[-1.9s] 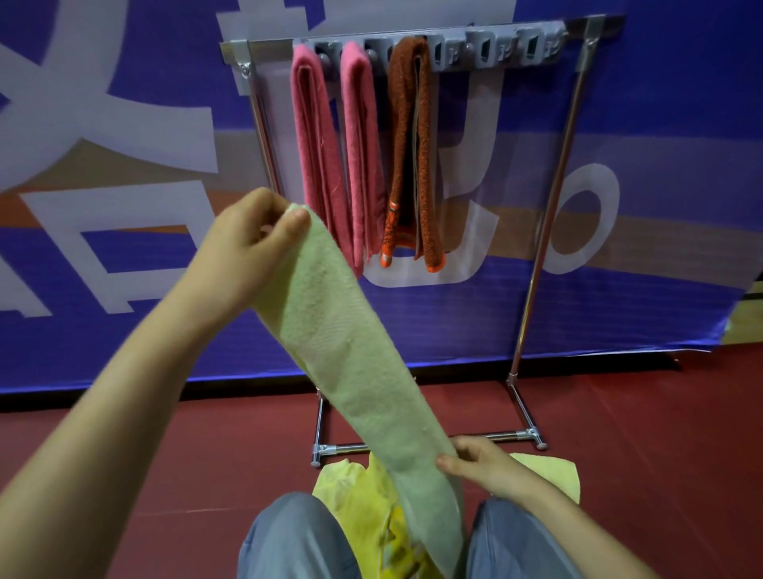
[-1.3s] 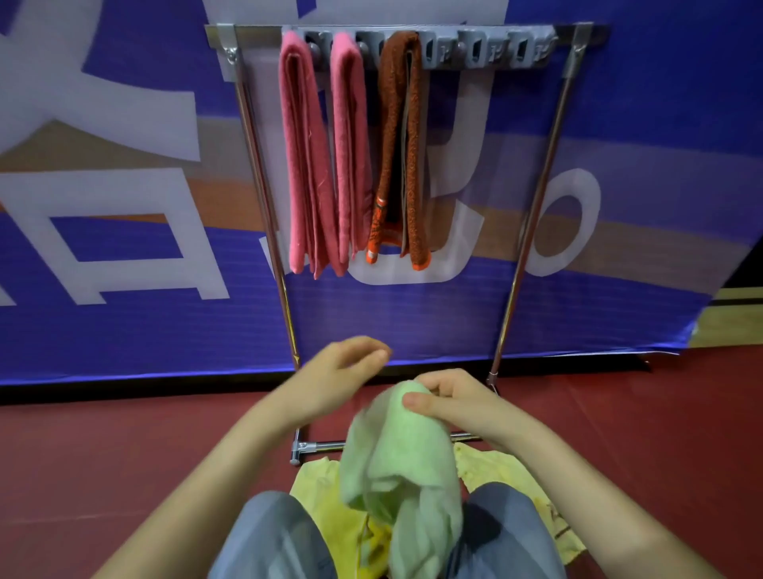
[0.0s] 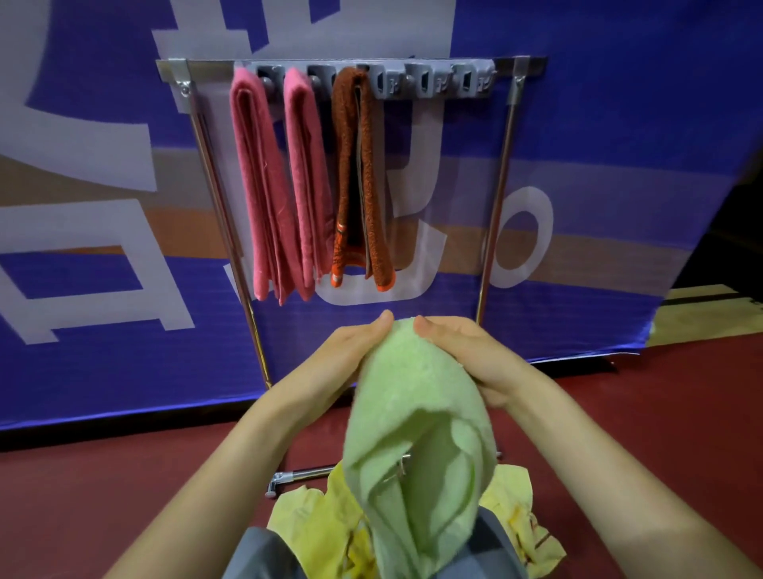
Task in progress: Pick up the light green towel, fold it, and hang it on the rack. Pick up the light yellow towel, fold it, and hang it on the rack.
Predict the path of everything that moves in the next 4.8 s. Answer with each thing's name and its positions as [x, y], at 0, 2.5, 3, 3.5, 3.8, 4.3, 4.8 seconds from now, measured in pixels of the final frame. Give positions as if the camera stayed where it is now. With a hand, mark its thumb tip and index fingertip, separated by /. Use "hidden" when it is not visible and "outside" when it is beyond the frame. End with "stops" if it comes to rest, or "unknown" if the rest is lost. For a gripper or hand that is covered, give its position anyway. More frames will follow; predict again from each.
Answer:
light green towel: [417, 430] hidden hidden [393, 193] stops
light yellow towel with red and orange stripes: [515, 513] [515, 513] [515, 513] [515, 513] [515, 513] [482, 489] [482, 494]

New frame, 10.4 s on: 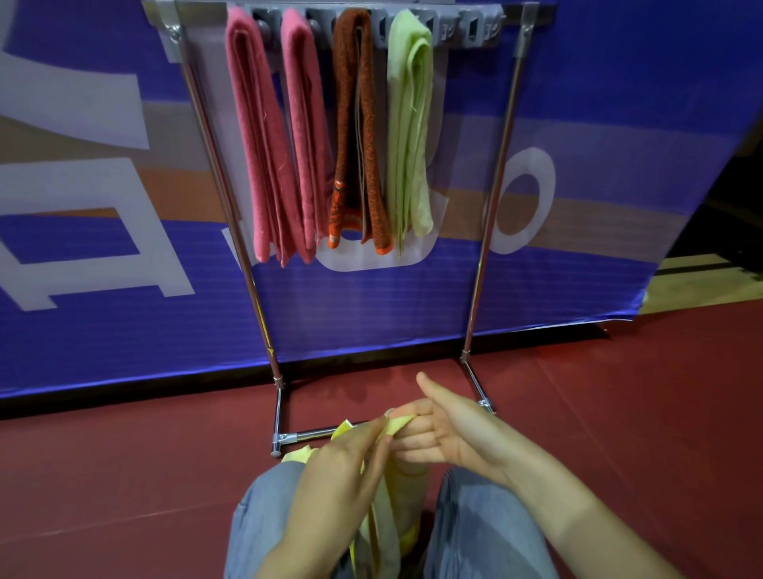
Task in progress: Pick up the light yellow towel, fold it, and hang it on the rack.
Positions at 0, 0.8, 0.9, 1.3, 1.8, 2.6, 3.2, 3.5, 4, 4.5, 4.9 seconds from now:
light yellow towel with red and orange stripes: [393, 495] [385, 503] [383, 500] [366, 495] [377, 381] [364, 384] [378, 456] [372, 461] [364, 474] [377, 482] [379, 481]
left hand: [396, 439]/[399, 414] [374, 424]/[385, 426] [368, 415]/[376, 422] [331, 421]/[335, 421] [296, 247]/[292, 243] [299, 278]/[315, 288] [365, 334]/[380, 346] [386, 375]/[380, 352] [358, 383]/[369, 375] [379, 398]/[388, 398] [375, 394]/[383, 394]
right hand: [412, 374]/[378, 418] [392, 429]/[398, 449] [396, 447]/[407, 460] [433, 441]/[451, 443] [442, 215]/[449, 216] [426, 276]/[433, 276] [380, 338]/[383, 346] [402, 323]/[375, 341] [374, 383]/[376, 406] [421, 398]/[424, 385] [425, 397]/[428, 379]

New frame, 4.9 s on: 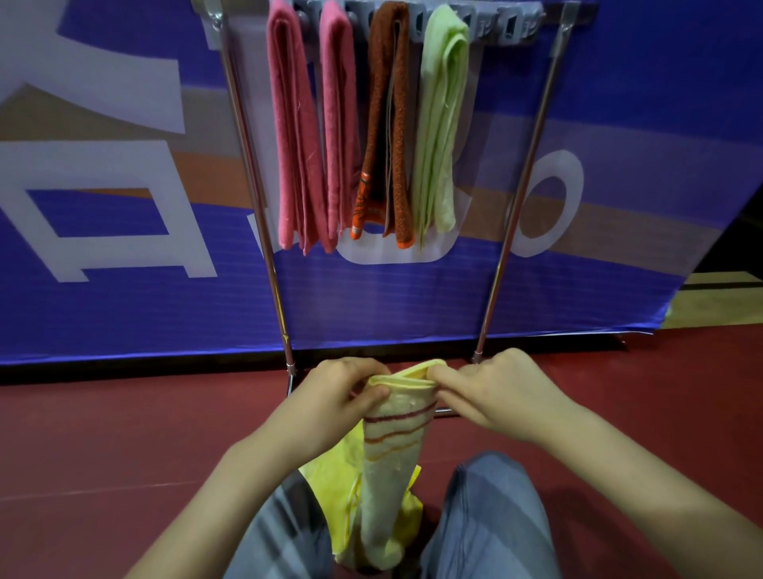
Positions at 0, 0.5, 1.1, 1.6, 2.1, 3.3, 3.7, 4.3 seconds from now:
light yellow towel with red and orange stripes: [391, 466] [394, 432] [371, 439] [379, 433] [386, 462] [455, 430] [438, 398] [494, 253]
left hand: [391, 381]/[400, 382] [378, 336]/[382, 336] [390, 334]/[374, 321] [356, 357]/[353, 308] [423, 387]/[394, 398] [451, 312]/[462, 345] [426, 302]/[441, 334] [520, 123]/[547, 142]
right hand: [440, 389]/[444, 371] [425, 351]/[443, 325] [397, 409]/[387, 378] [384, 399]/[382, 402] [404, 413]/[411, 414] [453, 334]/[455, 360] [461, 309]/[439, 327] [542, 143]/[503, 167]

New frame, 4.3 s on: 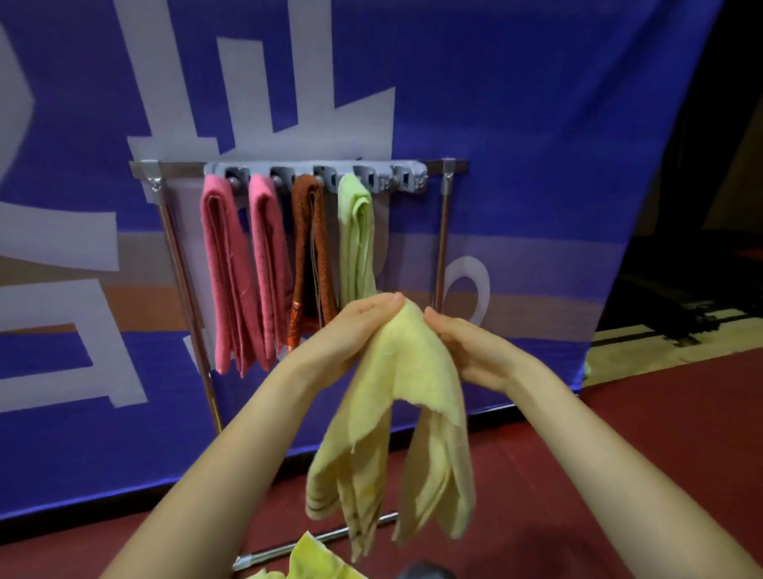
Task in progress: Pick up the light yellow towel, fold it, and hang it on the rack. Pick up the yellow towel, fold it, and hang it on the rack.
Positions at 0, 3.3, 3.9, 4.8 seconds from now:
light yellow towel with red and orange stripes: [399, 394] [377, 332] stops
left hand: [401, 298]/[420, 315] [299, 530]/[313, 542] [312, 568]/outside outside
right hand: [418, 314]/[394, 330] [331, 538]/[324, 538] [351, 525]/[342, 534] [370, 571]/outside

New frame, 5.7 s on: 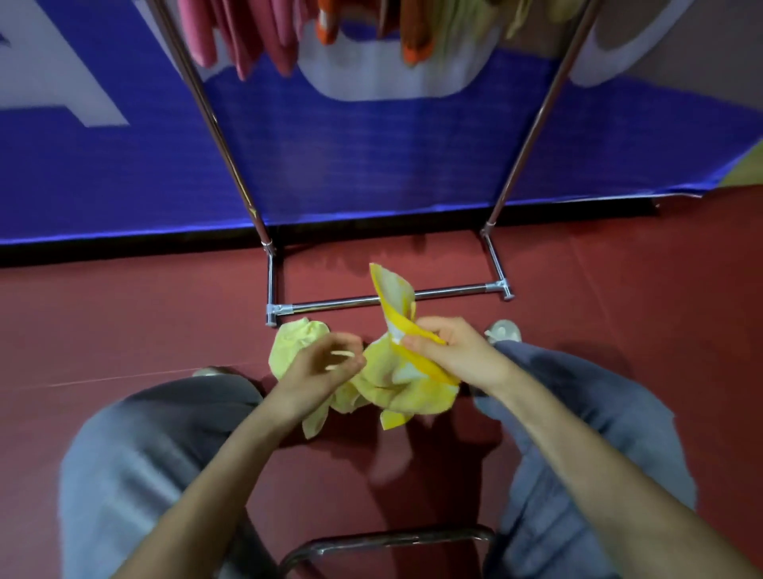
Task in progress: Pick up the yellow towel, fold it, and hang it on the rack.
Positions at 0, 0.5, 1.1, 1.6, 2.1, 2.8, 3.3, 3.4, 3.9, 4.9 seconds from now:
bright yellow towel with white pattern: [405, 364] [413, 458] [390, 472] [370, 451] [405, 436] [401, 449] [391, 457] [388, 454] [400, 469] [428, 492]
left hand: [370, 359]/[367, 344] [372, 423]/[353, 438] [286, 395]/[276, 434] [251, 384]/[237, 418] [381, 387]/[391, 401] [417, 436]/[422, 408] [366, 452]/[403, 426] [363, 457]/[402, 430] [345, 472]/[369, 471] [345, 425]/[353, 432]
right hand: [400, 341]/[395, 349] [405, 427]/[411, 447] [448, 424]/[483, 421] [479, 383]/[510, 398] [420, 356]/[436, 376] [405, 374]/[397, 385] [403, 385]/[405, 403] [413, 409]/[405, 379] [457, 437]/[472, 435] [511, 392]/[536, 410]

